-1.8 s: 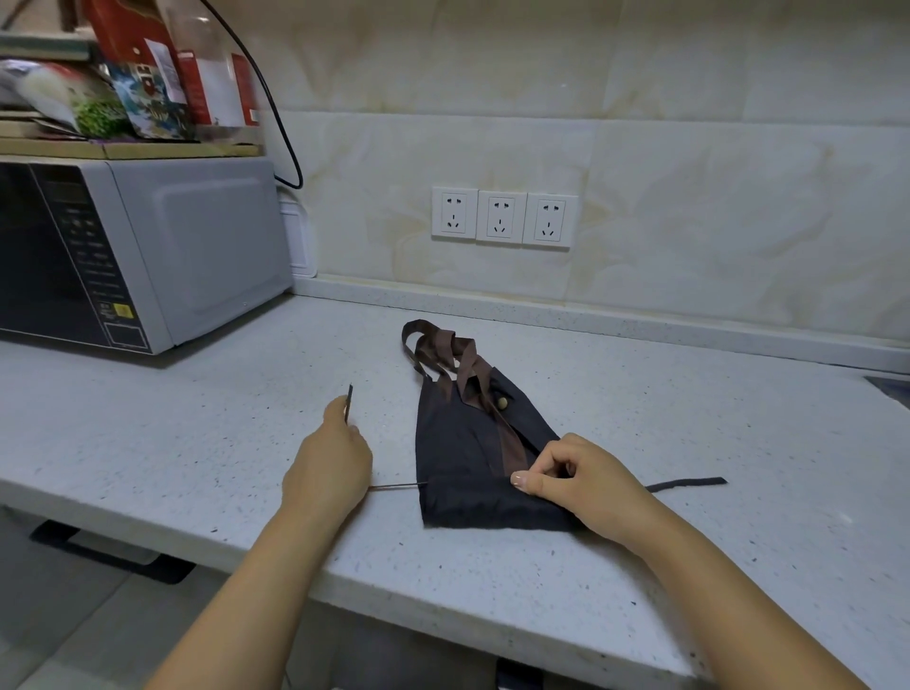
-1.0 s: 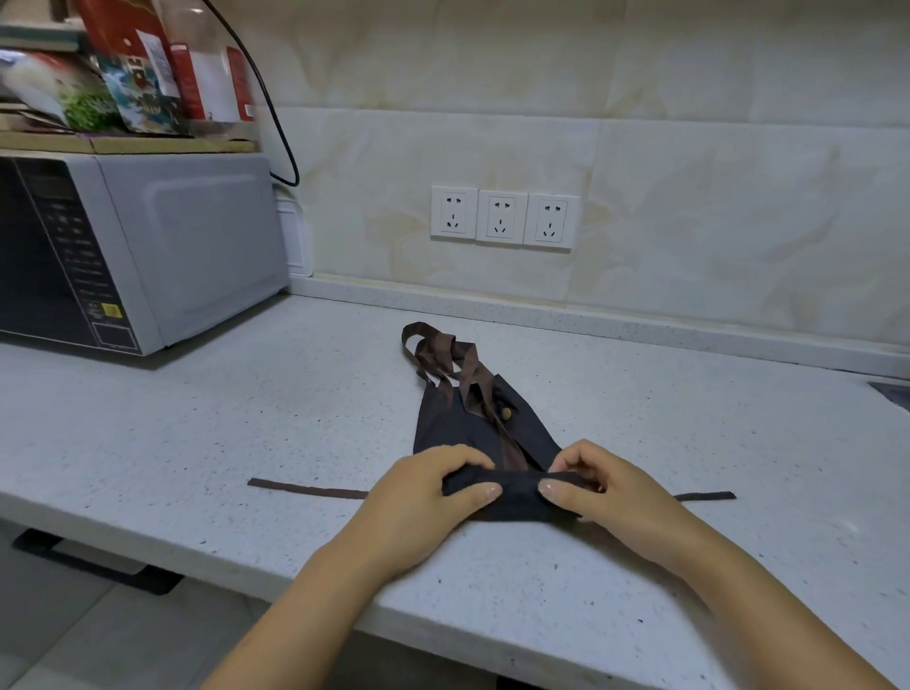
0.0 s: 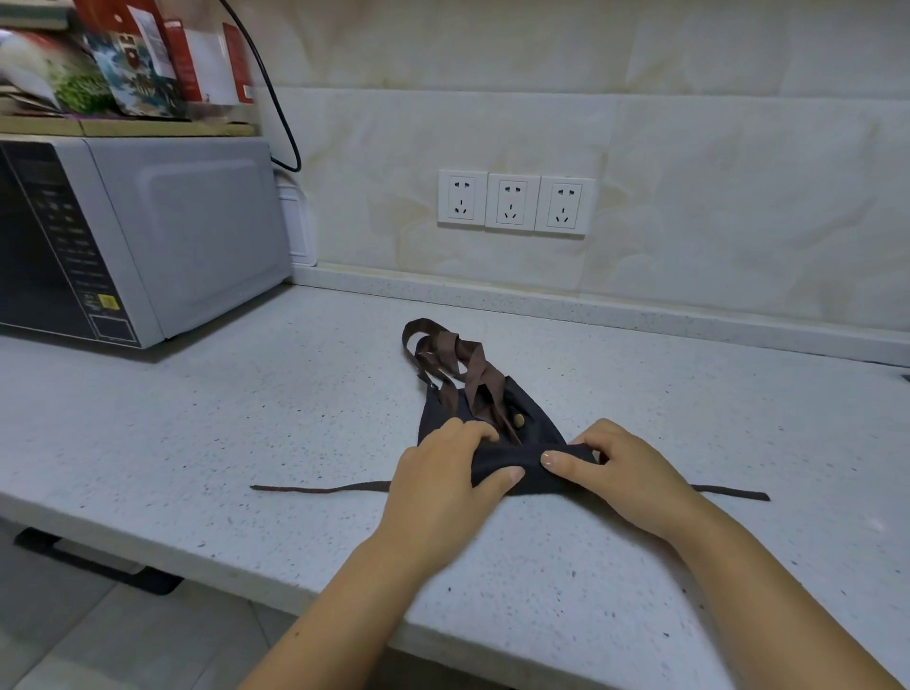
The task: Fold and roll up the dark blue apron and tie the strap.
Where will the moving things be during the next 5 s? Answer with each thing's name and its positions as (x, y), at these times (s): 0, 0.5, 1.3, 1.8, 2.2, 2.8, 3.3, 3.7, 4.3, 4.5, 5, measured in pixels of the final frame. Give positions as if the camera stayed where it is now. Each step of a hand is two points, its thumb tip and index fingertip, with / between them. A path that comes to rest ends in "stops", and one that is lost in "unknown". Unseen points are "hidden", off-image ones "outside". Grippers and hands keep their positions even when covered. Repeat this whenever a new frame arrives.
dark blue cat-print apron: (509, 458) (513, 455) (527, 470) (523, 458) (515, 443) (527, 437) (539, 433) (572, 449) (566, 460) (567, 461) (543, 432)
left hand: (518, 460)/(503, 442) (520, 460)/(498, 439) (513, 457)/(495, 455) (498, 425)/(483, 444) (496, 402)/(497, 406) (551, 471)/(496, 434) (550, 458)/(515, 443) (556, 460)/(562, 411) (547, 481)/(578, 422) (551, 483)/(576, 423) (529, 450)/(535, 415)
right hand: (543, 451)/(563, 469) (541, 429)/(564, 450) (506, 407)/(557, 437) (563, 394)/(585, 405) (531, 424)/(536, 425) (566, 377)/(575, 417) (621, 400)/(633, 400) (618, 388)/(600, 382) (604, 379)/(571, 385) (606, 377)/(568, 384) (656, 341)/(613, 368)

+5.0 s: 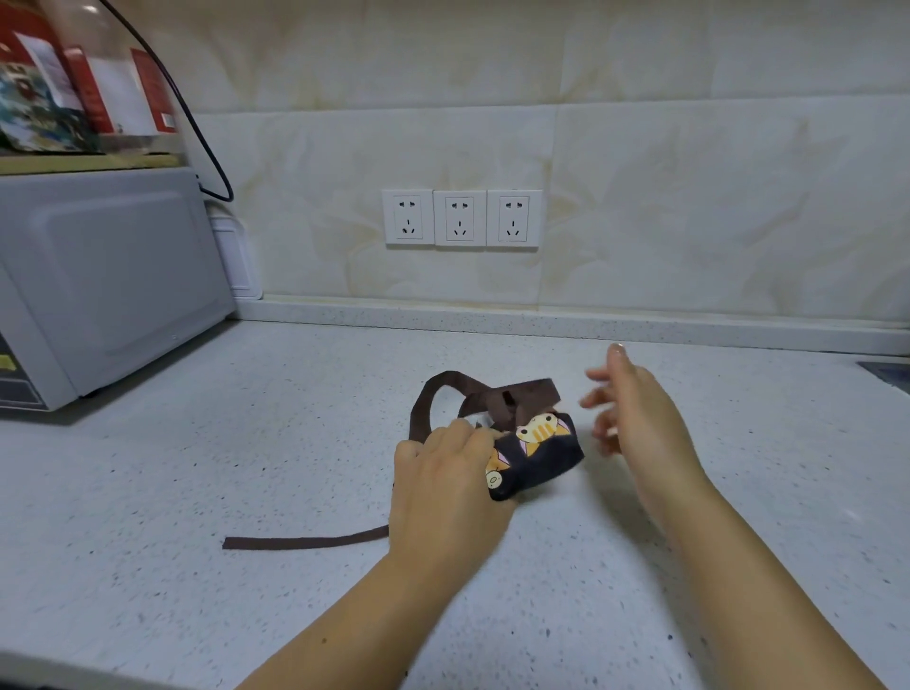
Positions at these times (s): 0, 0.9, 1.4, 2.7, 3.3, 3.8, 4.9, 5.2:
dark blue cat-print apron: (506, 464) (542, 431) (432, 388) (494, 400) (507, 411) (505, 414) (495, 419) (496, 422)
left hand: (492, 485)/(496, 445) (574, 436)/(561, 430) (430, 358)/(441, 367) (500, 368)/(510, 372) (501, 367)/(536, 394) (497, 373)/(537, 395) (485, 373)/(516, 393) (495, 380)/(520, 395)
right hand: (614, 356)/(573, 387) (544, 390)/(535, 378) (519, 456)/(484, 431) (519, 398)/(507, 404) (521, 405)/(521, 411) (522, 397)/(503, 389) (556, 386)/(531, 386) (583, 379)/(551, 395)

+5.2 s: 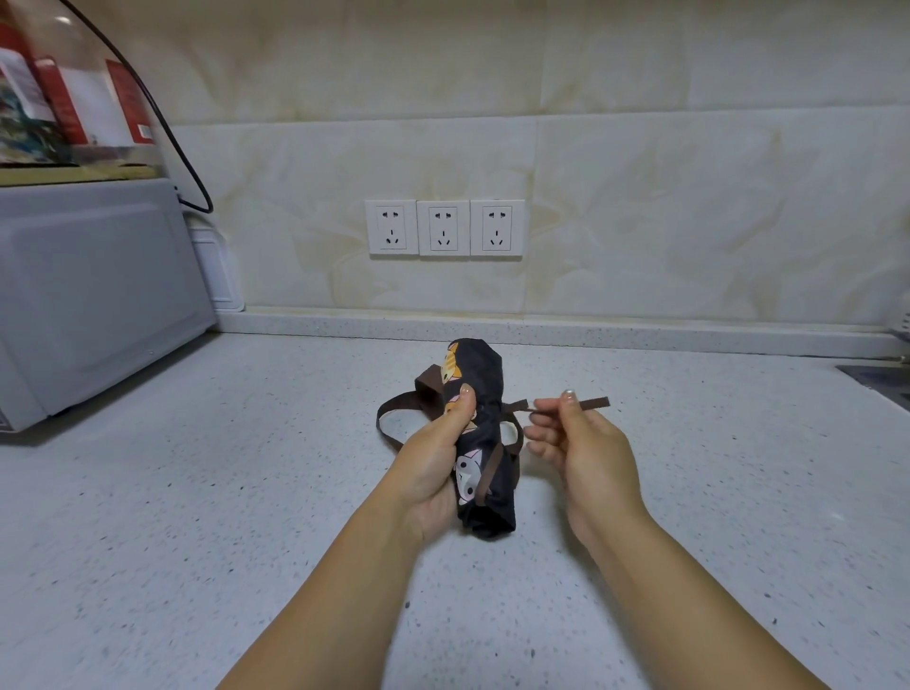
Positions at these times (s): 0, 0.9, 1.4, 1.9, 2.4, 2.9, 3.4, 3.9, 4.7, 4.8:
dark blue cat-print apron: (481, 435) (482, 434) (495, 425) (517, 431) (534, 477) (509, 477) (508, 485) (509, 478) (504, 466) (498, 452)
left hand: (478, 392)/(505, 407) (464, 416)/(500, 421) (484, 411)/(510, 417) (495, 419)/(498, 434) (527, 445)/(532, 451) (511, 435)/(526, 432) (506, 455)/(534, 429) (511, 438)/(537, 434) (533, 478)/(521, 422) (520, 469)/(511, 413)
right hand: (567, 391)/(535, 406) (475, 438)/(506, 445) (486, 424)/(524, 436) (512, 419)/(557, 435) (527, 453)/(556, 461) (532, 431)/(513, 445) (539, 445)/(532, 425) (529, 441)/(521, 428) (538, 429)/(529, 441) (549, 420)/(536, 428)

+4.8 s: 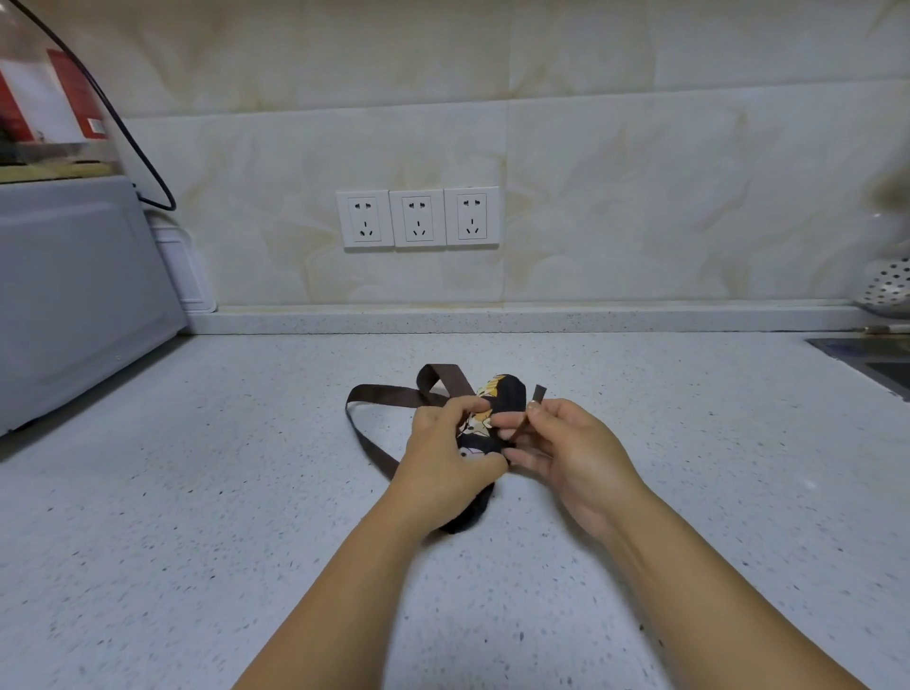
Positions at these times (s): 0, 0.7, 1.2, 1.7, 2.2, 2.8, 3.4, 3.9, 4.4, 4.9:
dark blue cat-print apron: (481, 441) (450, 411) (486, 408) (516, 437) (510, 451) (512, 476) (531, 490) (537, 495) (546, 496) (536, 491)
left hand: (503, 457)/(492, 401) (448, 419)/(437, 377) (487, 431)/(487, 378) (487, 429)/(486, 388) (482, 413)/(484, 445) (522, 434)/(539, 423) (528, 444)/(546, 461) (518, 453)/(536, 474) (536, 459)/(558, 468) (514, 414)/(542, 444)
right hand: (530, 406)/(517, 415) (529, 427)/(522, 436) (495, 417)/(486, 467) (514, 413)/(546, 454) (499, 424)/(520, 467) (502, 457)/(546, 482) (530, 426)/(504, 402) (505, 438)/(482, 436) (514, 433)/(526, 368) (513, 430)/(502, 422)

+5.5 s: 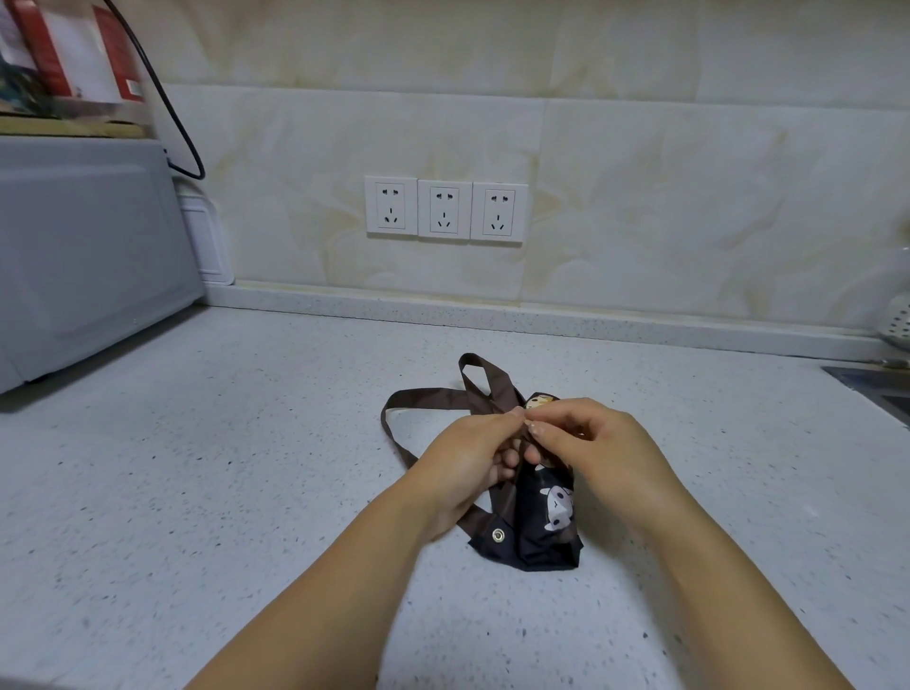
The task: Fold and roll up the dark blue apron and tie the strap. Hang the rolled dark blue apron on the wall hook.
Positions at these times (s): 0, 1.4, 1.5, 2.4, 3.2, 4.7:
dark blue cat-print apron: (540, 487) (511, 472) (513, 473) (530, 453) (539, 462) (598, 460)
left hand: (524, 410)/(542, 443) (506, 439)/(523, 433) (513, 429)/(527, 418) (503, 422)/(494, 438) (529, 433)/(523, 461) (462, 383)/(444, 344)
right hand: (534, 422)/(523, 413) (540, 427)/(523, 418) (531, 426)/(507, 410) (572, 431)/(562, 444) (540, 419)/(569, 441) (491, 436)/(472, 418)

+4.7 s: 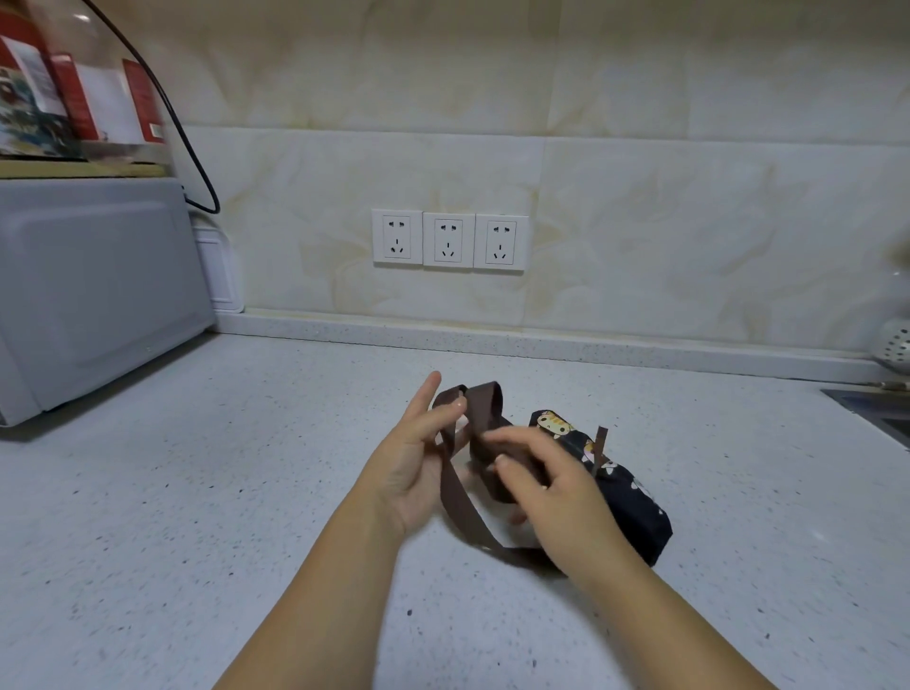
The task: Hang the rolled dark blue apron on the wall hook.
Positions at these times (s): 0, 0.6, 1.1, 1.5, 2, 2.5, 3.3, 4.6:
dark blue cat-print apron: (603, 487) (594, 490) (568, 528) (521, 467) outside hidden hidden hidden
left hand: (469, 411)/(450, 372) (475, 421)/(450, 375) (480, 441)/(478, 394) (408, 369)/(414, 382) outside unknown
right hand: (498, 463)/(480, 446) (456, 478)/(456, 458) (480, 422)/(436, 374) (424, 358)/(405, 352) outside unknown

